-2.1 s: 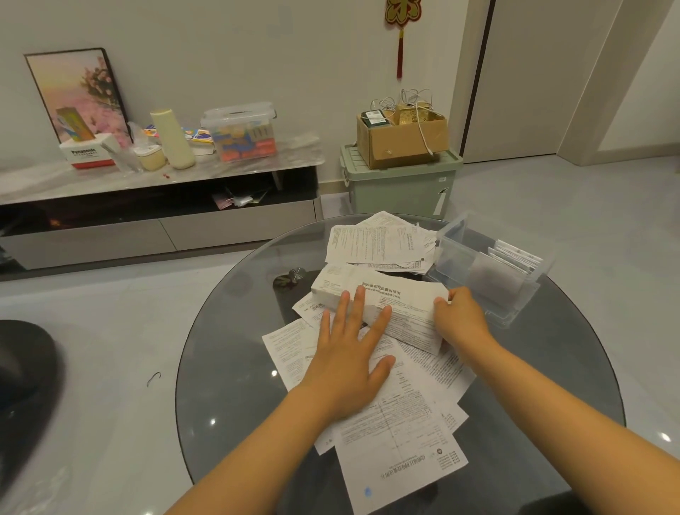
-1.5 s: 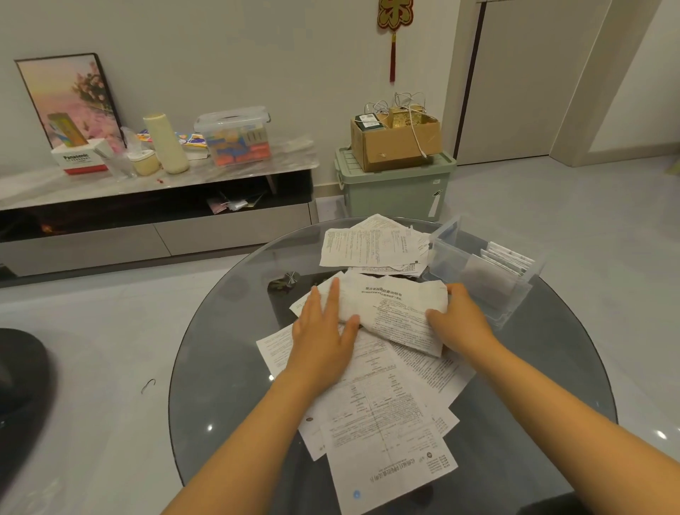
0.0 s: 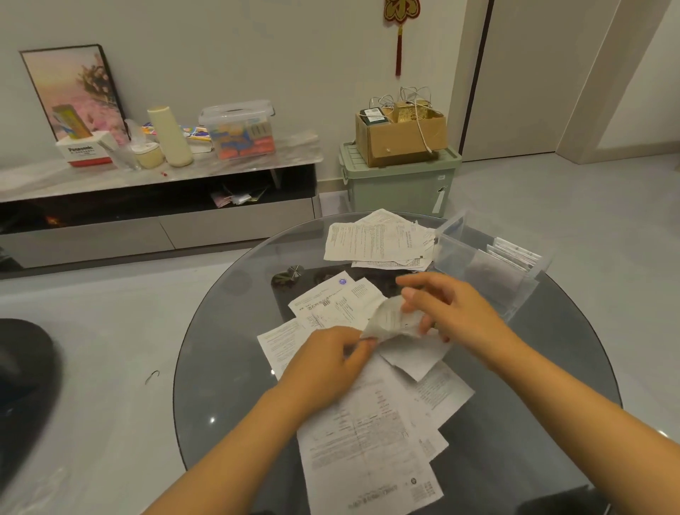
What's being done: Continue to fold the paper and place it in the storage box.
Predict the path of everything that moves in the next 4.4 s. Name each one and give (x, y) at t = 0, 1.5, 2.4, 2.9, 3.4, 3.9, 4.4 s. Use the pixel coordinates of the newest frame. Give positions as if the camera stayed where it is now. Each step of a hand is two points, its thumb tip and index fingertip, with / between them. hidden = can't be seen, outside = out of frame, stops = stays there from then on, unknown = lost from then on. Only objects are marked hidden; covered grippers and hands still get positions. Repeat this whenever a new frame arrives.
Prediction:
large printed paper leaflet: (402, 333) (371, 325) (393, 354) (383, 330) (371, 313) (371, 314) (377, 299)
left hand: (372, 334)/(354, 362) (346, 310)/(349, 297) (409, 373)/(392, 332) (382, 332)/(363, 357) (366, 320)/(347, 281) (368, 328)/(358, 313) (371, 310)/(374, 272)
right hand: (402, 290)/(394, 281) (382, 310)/(381, 291) (394, 333)/(400, 346) (384, 293)/(378, 325) (375, 317)/(380, 310) (370, 326)/(380, 314) (385, 301)/(393, 268)

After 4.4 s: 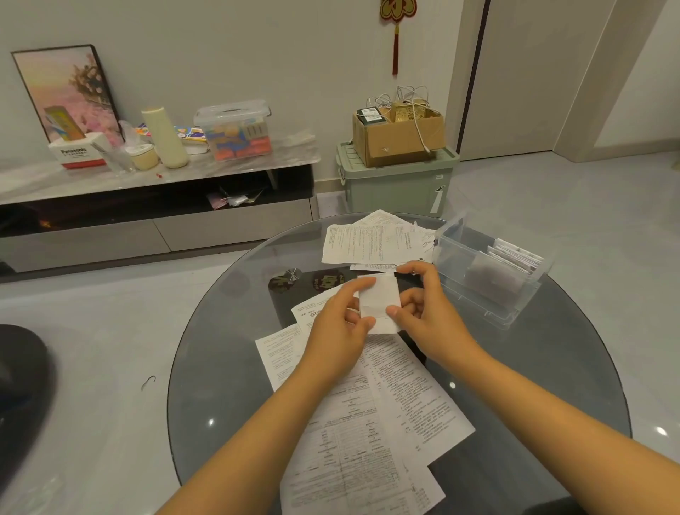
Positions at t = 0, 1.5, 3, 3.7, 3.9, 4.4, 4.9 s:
large printed paper leaflet: (378, 304) (558, 220) (524, 249) hidden hidden hidden hidden
small thin printed leaflet: (374, 244) (374, 244) (374, 244) (375, 239) (375, 239) (368, 253) (349, 344)
left hand: (372, 314)/(375, 275) (504, 232)/(515, 224) (511, 241)/(517, 231) (406, 269)/(392, 253) (397, 257)/(392, 255) (373, 269)/(368, 284) (344, 385)/(370, 367)
right hand: (387, 305)/(395, 271) (559, 221)/(558, 224) (544, 240)/(532, 234) (423, 287)/(410, 270) (423, 289)/(410, 274) (419, 282)/(412, 262) (394, 405)/(375, 378)

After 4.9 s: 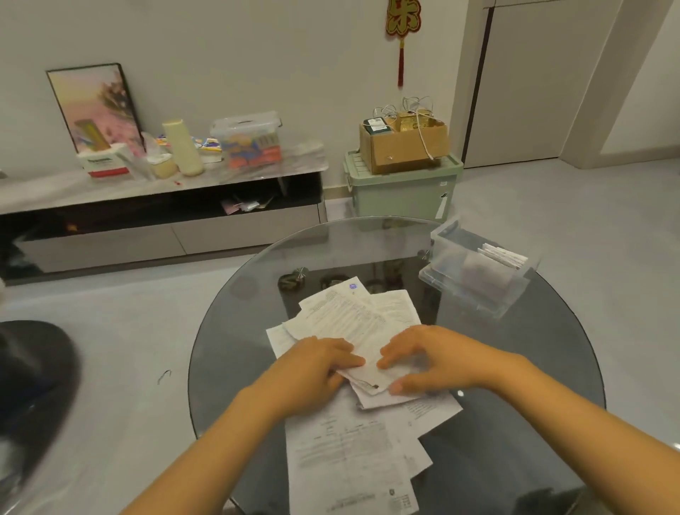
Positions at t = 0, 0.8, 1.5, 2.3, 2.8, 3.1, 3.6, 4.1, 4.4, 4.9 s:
small thin printed leaflet: (348, 332) (369, 335) (372, 342) (375, 336) (378, 341) (368, 332) (356, 326) (363, 340) (359, 324) (354, 323)
printed leaflet with bold heading: (395, 324) (394, 372) stops
left hand: (344, 368)/(368, 353) (350, 335)/(363, 329) (374, 367)/(367, 321) (360, 329)/(349, 283) (391, 378)/(382, 334) (380, 336)/(362, 351) (364, 333)/(357, 293) (375, 347)/(369, 324) (355, 315)/(358, 323) (352, 321)/(350, 310)
right hand: (387, 385)/(372, 362) (374, 329)/(379, 322) (389, 341)/(381, 303) (390, 332)/(388, 318) (388, 341)/(381, 342) (379, 310)/(374, 314) (370, 339)/(367, 316) (368, 343)/(355, 320) (359, 319)/(359, 321) (356, 315)/(358, 300)

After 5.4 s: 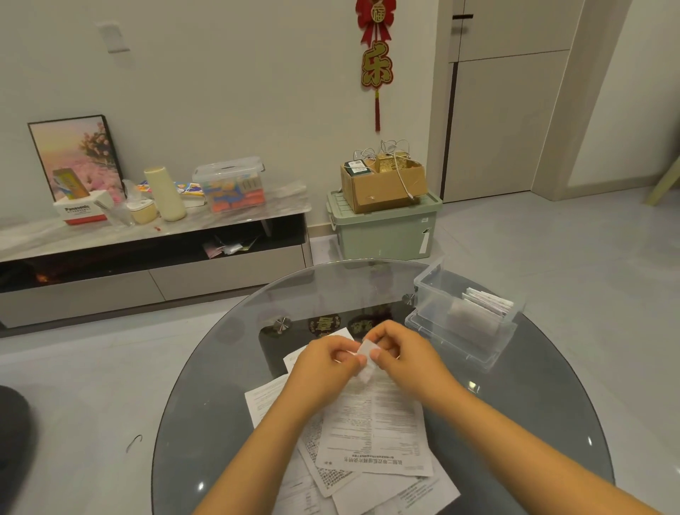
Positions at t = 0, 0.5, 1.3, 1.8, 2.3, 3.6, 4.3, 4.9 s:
small thin printed leaflet: (367, 358) (430, 294) (499, 274) (500, 288) (506, 299) hidden hidden hidden
printed leaflet with bold heading: (374, 418) (374, 418) (374, 418) (374, 418) (374, 418) (374, 407) (372, 382) (381, 392)
left hand: (365, 353)/(364, 344) (420, 288)/(426, 287) (486, 285)/(489, 283) (493, 289)/(492, 288) (496, 291)/(501, 290) (380, 476)/(379, 392) (357, 381)/(335, 324) (399, 435)/(381, 374)
right hand: (368, 347)/(363, 341) (439, 296)/(437, 297) (516, 269)/(511, 272) (517, 276)/(514, 276) (517, 279)/(509, 281) (406, 463)/(386, 410) (400, 358)/(397, 366) (404, 389)/(392, 394)

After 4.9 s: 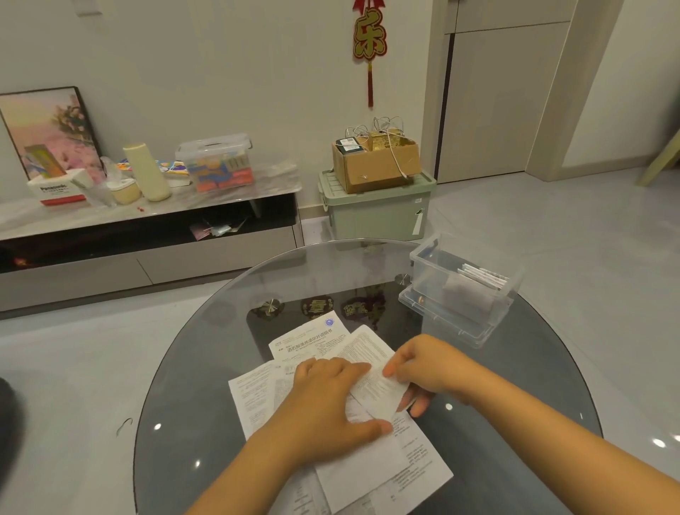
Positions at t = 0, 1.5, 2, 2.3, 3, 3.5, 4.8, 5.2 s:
printed leaflet with bold heading: (372, 374) (372, 378) (374, 366) (375, 370) (407, 331) (476, 258) (493, 273) (492, 273)
left hand: (389, 418)/(371, 356) (362, 395)/(368, 369) (365, 368)/(357, 337) (373, 377)/(371, 348) (404, 304)/(407, 308) (478, 234)/(486, 218) (490, 269)/(499, 260) (488, 265)/(499, 258)
right hand: (395, 372)/(382, 377) (367, 405)/(361, 352) (374, 358)/(367, 345) (370, 367)/(364, 342) (413, 313)/(407, 313) (501, 251)/(494, 251) (514, 260)/(504, 259) (513, 258)/(503, 256)

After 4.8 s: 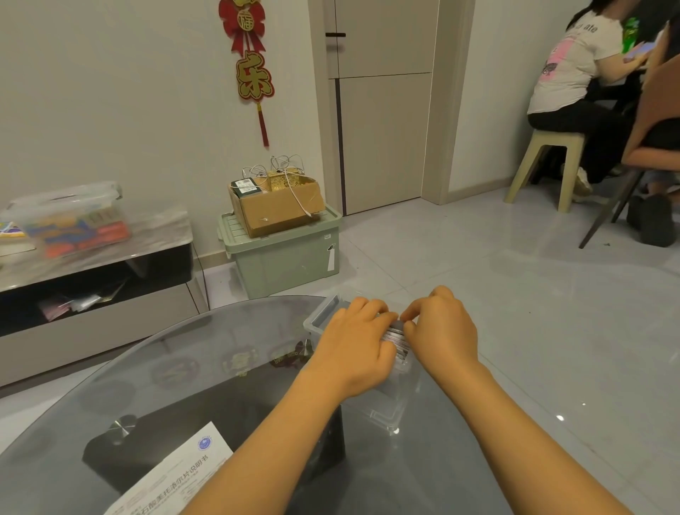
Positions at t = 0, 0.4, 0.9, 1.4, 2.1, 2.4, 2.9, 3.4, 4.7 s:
left hand: (388, 337)/(400, 315) (387, 329)/(400, 312) (316, 415)/(330, 363) outside outside outside outside outside/(153, 512) outside/(222, 475)
right hand: (414, 313)/(405, 312) (413, 312)/(404, 308) (343, 390)/(332, 368) outside outside outside (229, 508)/(239, 505) outside outside/(247, 481)

